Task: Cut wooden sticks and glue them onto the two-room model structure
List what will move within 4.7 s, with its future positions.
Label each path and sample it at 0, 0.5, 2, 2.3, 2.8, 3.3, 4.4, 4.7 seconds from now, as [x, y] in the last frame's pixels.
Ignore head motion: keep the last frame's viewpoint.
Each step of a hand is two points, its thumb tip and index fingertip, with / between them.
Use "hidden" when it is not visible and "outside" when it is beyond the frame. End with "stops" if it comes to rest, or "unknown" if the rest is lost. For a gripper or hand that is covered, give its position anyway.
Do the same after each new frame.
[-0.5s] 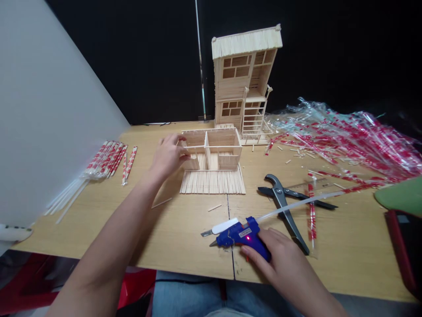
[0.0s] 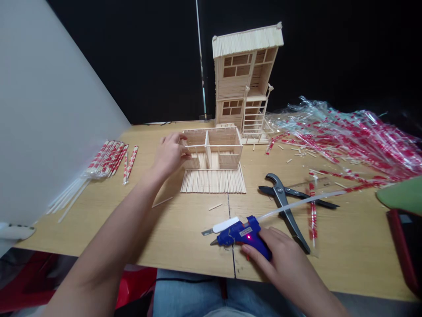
left hand: [188, 153]/[190, 155] [189, 154]/[189, 155] [196, 175]/[196, 157] [197, 175]/[196, 157] [196, 176]/[196, 156] [182, 169]/[186, 156] [183, 160]/[185, 159] [183, 160]/[185, 160]
right hand: [245, 244]/[250, 242] [246, 244]/[251, 242] [247, 245]/[251, 242] [247, 244]/[251, 242] [246, 244]/[251, 244] [247, 245]/[251, 243] [245, 243]/[255, 250] [245, 243]/[255, 250]

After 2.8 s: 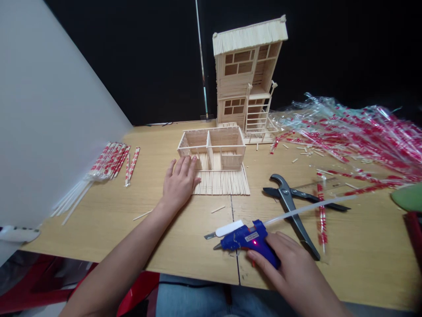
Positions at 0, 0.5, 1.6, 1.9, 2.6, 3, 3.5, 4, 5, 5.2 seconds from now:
left hand: [198, 178]/[198, 157] [184, 171]/[188, 157] [184, 161]/[187, 161] [184, 161]/[187, 161] [186, 170]/[190, 159] [192, 173]/[194, 159] [192, 161]/[190, 158] [192, 161]/[192, 163] [131, 263]/[125, 287] [161, 262]/[153, 274]
right hand: [251, 249]/[256, 249] [251, 250]/[256, 248] [250, 248]/[260, 255] [249, 248]/[260, 255] [251, 248]/[260, 254] [251, 249]/[261, 254] [252, 249]/[259, 253] [252, 250]/[261, 255] [252, 252]/[262, 259] [251, 254]/[262, 262]

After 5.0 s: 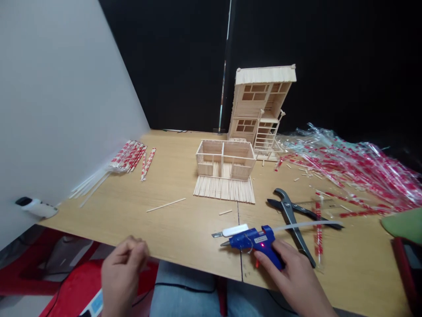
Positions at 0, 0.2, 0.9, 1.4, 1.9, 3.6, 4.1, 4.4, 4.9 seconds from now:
blue hot glue gun: [255, 241] [255, 241] [260, 241] [260, 248] [261, 252] [260, 243] [263, 244] [264, 244] [260, 241]
left hand: [153, 242]/[144, 262] [177, 246]/[168, 256] [193, 219]/[189, 226] [208, 182]/[205, 182] [212, 183]/[207, 181] [201, 246]/[203, 260] unknown
right hand: [256, 250]/[264, 260] [256, 252]/[264, 262] [257, 251]/[267, 262] [261, 257]/[263, 258] [263, 261]/[263, 257] [261, 253]/[263, 257] unknown

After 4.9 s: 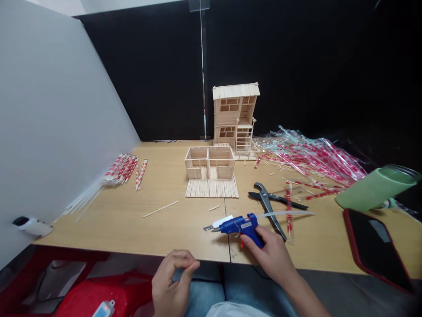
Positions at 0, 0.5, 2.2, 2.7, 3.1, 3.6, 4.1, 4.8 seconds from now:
short wooden stick: [214, 208] [214, 208] hidden hidden hidden hidden hidden [208, 178]
left hand: [193, 260]/[192, 269] [196, 252]/[200, 252] [211, 187]/[209, 189] [206, 179]/[207, 180] [206, 180]/[206, 179] [205, 180]/[206, 180] stops

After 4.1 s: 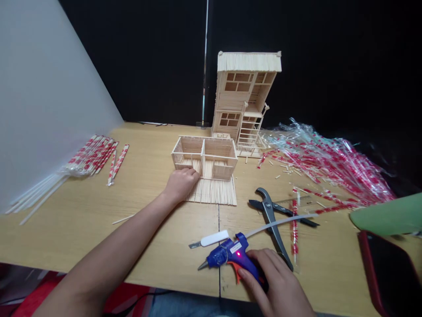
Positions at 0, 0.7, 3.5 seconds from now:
short wooden stick: hidden [199, 178] [208, 183]
left hand: [195, 179]/[197, 179] [194, 178]/[194, 180] [216, 188]/[218, 179]
right hand: [243, 269]/[245, 258] [206, 180]/[207, 179] [273, 220]/[268, 220]

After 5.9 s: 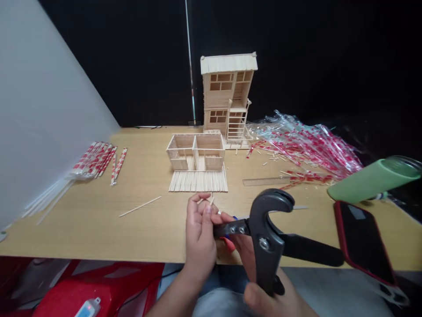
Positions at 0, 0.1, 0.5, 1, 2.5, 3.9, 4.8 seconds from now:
black cutting pliers: [267, 242] [271, 238] [264, 211] [250, 220] [253, 221] [295, 206] [261, 220]
short wooden stick: [212, 203] [216, 202] [225, 205] [232, 203] [240, 210] [250, 225] [250, 204]
left hand: [212, 202]/[211, 198] [217, 202]/[215, 197] [224, 204]/[224, 205] [236, 206]/[236, 209] [244, 209]/[241, 219] [241, 219]/[241, 210] [242, 210]/[248, 211]
right hand: [239, 288]/[228, 232] [239, 272]/[231, 226] [253, 233]/[246, 228] [251, 240]/[253, 224] [259, 238]/[264, 240] [263, 227]/[268, 224] [257, 243]/[249, 239]

